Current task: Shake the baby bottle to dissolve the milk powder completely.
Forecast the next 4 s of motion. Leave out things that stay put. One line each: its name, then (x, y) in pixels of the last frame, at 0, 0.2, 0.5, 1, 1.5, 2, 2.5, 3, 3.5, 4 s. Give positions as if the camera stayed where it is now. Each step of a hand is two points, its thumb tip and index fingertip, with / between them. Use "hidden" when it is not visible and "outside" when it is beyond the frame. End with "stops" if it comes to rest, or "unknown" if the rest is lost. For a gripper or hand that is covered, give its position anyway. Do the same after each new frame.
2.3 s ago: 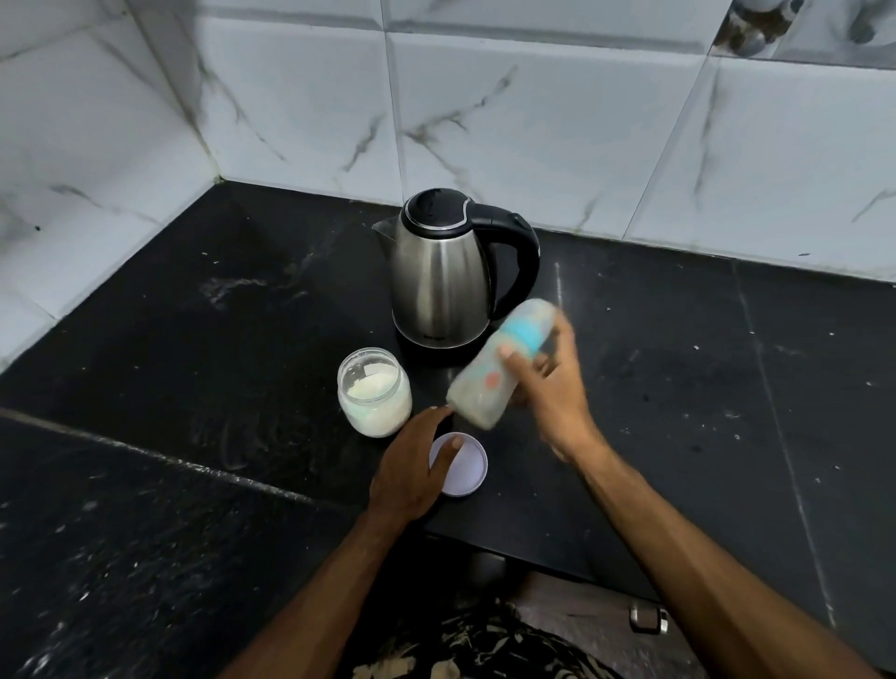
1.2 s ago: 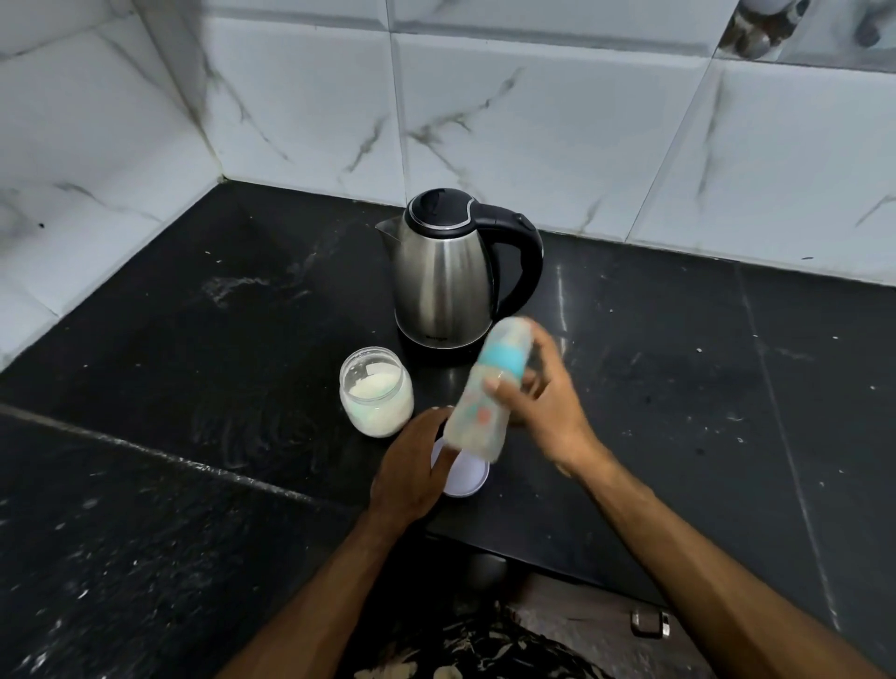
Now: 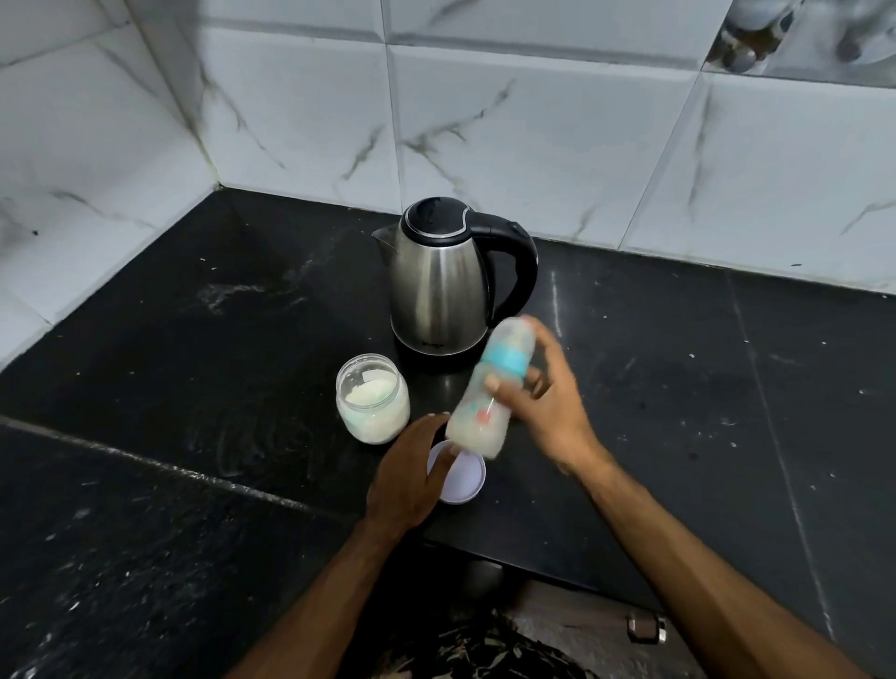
baby bottle with turquoise collar: (493, 386) (516, 359) (524, 351) (480, 405) (512, 367) (518, 363) (476, 416) (513, 367) (521, 365) (474, 417)
right hand: (486, 381)/(518, 322) (516, 341)/(552, 307) (522, 335)/(553, 309) (474, 400)/(499, 336) (510, 353)/(544, 313) (516, 351)/(547, 316) (470, 414)/(490, 347) (508, 353)/(542, 316) (517, 354)/(552, 317) (467, 414)/(491, 346)

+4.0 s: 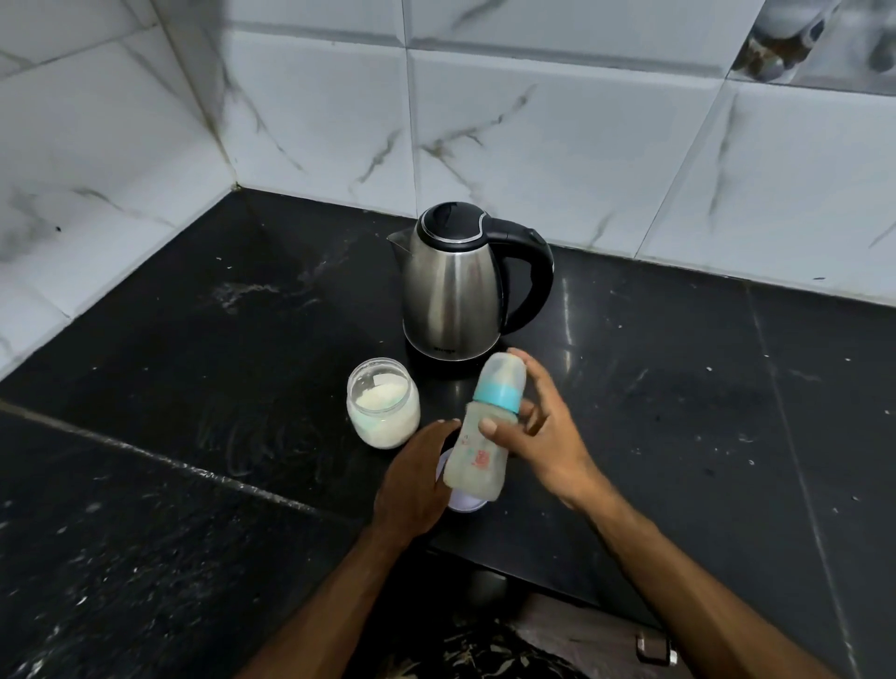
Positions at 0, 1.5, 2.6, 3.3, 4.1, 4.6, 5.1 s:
baby bottle with turquoise collar: (486, 426) (482, 426) (547, 367) (529, 381) (531, 374) (511, 394) (488, 428)
right hand: (480, 423)/(504, 354) (473, 421)/(501, 355) (549, 351)/(582, 327) (535, 366)/(563, 332) (532, 360)/(564, 332) (507, 381)/(542, 340) (479, 424)/(503, 357)

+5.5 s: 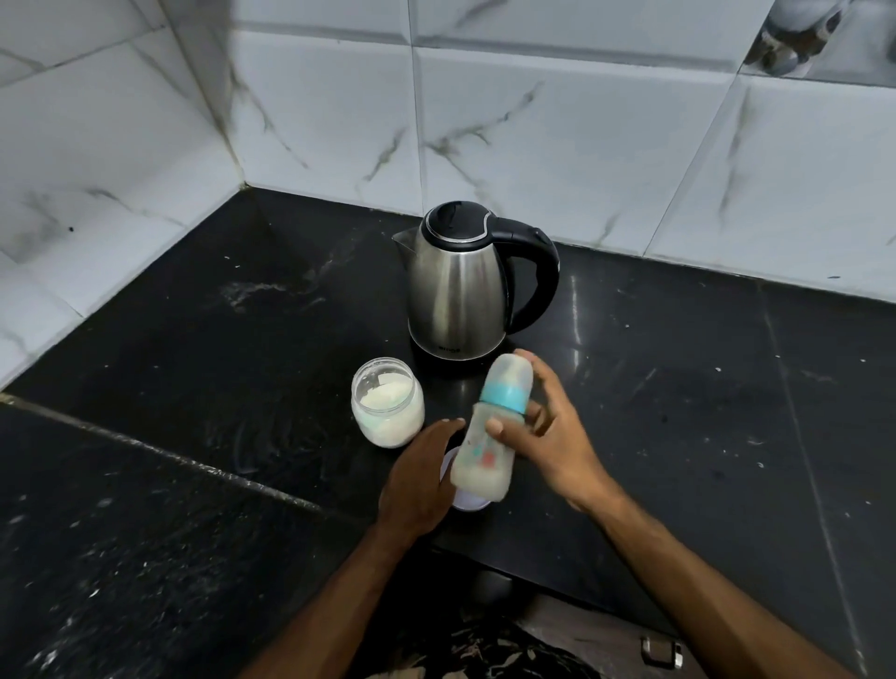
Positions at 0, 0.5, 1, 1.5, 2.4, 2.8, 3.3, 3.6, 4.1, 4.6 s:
baby bottle with turquoise collar: (493, 427) (521, 389) (547, 367) (507, 406) (491, 418) (504, 405) (547, 365) (526, 382) (517, 386) (482, 444)
right hand: (485, 424)/(512, 356) (520, 372)/(552, 332) (548, 355)/(575, 328) (502, 392)/(538, 346) (488, 406)/(516, 350) (502, 393)/(530, 342) (549, 350)/(569, 329) (530, 362)/(555, 331) (519, 372)/(541, 339) (477, 451)/(495, 370)

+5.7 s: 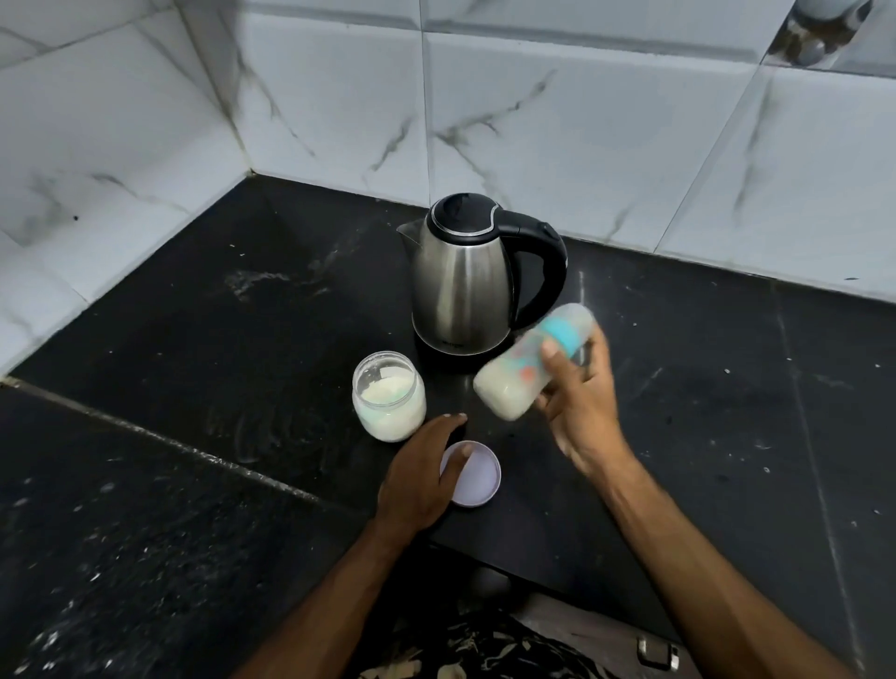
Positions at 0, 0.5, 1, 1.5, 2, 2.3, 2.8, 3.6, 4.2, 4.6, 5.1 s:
baby bottle with turquoise collar: (533, 361) (513, 388) (482, 427) (507, 377) (507, 379) (525, 366) (482, 423) (477, 431) (537, 353) (523, 364) (480, 425)
right hand: (539, 345)/(560, 317) (516, 374)/(539, 334) (477, 425)/(498, 356) (509, 359)/(535, 322) (509, 363)/(529, 331) (527, 348)/(544, 326) (477, 410)/(500, 354) (471, 425)/(488, 362) (539, 336)/(557, 316) (528, 351)/(546, 321) (474, 416)/(494, 351)

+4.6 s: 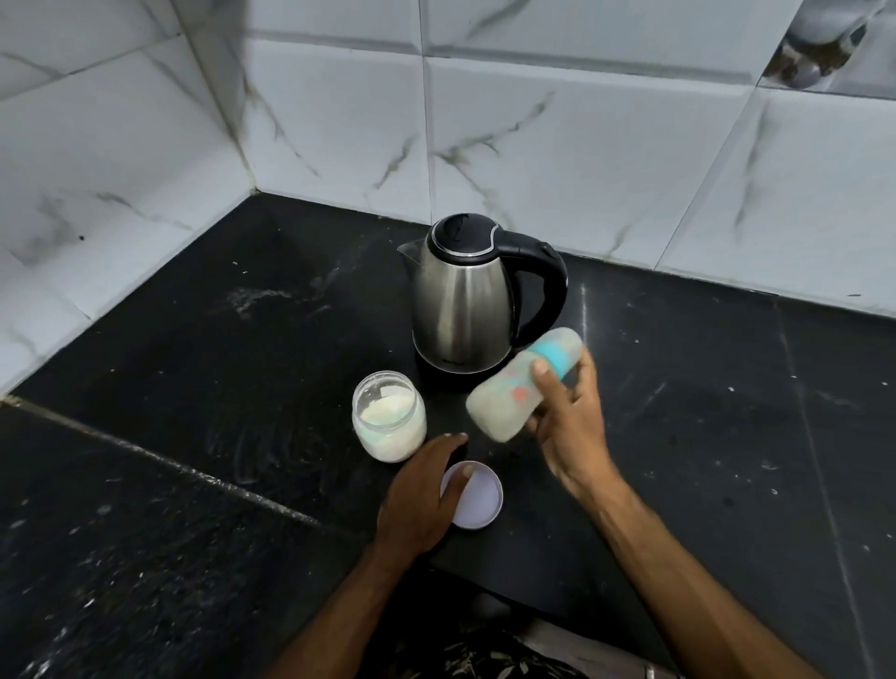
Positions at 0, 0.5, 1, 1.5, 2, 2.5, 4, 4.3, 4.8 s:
baby bottle with turquoise collar: (524, 385) (480, 447) (499, 422) (529, 382) (493, 419) (498, 400) (520, 403) (537, 387) (499, 425)
right hand: (529, 372)/(547, 341) (474, 438)/(495, 371) (492, 415)/(518, 358) (536, 364)/(552, 342) (493, 400)/(516, 362) (492, 411)/(525, 333) (527, 386)/(540, 358) (542, 372)/(555, 350) (506, 409)/(524, 377)

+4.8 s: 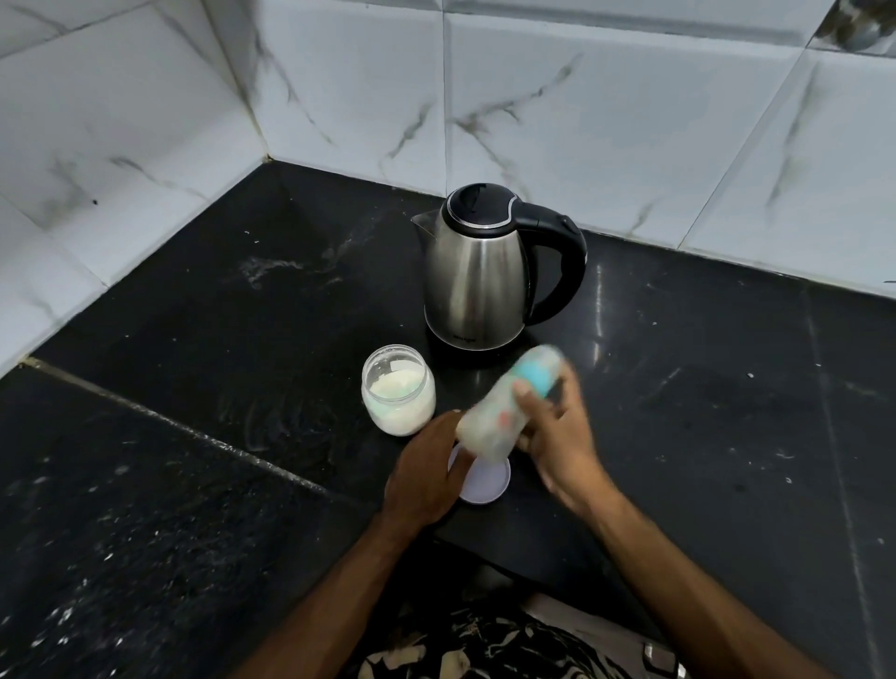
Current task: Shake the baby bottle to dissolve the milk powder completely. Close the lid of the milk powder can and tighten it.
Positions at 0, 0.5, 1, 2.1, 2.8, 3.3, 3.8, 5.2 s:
baby bottle with turquoise collar: (510, 403) (489, 429) (540, 385) (534, 345) (530, 353) stops
round lavender jar lid: (479, 470) (479, 470) (479, 470) (479, 470) (479, 470) (477, 468) (476, 438) (392, 371)
left hand: (475, 443)/(473, 414) (484, 446)/(480, 425) (475, 441)/(471, 413) (476, 438)/(471, 413) (478, 441)/(471, 411) (508, 499)/(490, 428) (482, 424)/(477, 410) (423, 404)/(353, 340)
right hand: (518, 387)/(537, 355) (485, 424)/(503, 363) (549, 362)/(565, 335) (516, 365)/(542, 311) (535, 390)/(566, 349) (518, 445)/(528, 411) (464, 474)/(482, 401) (390, 399)/(362, 338)

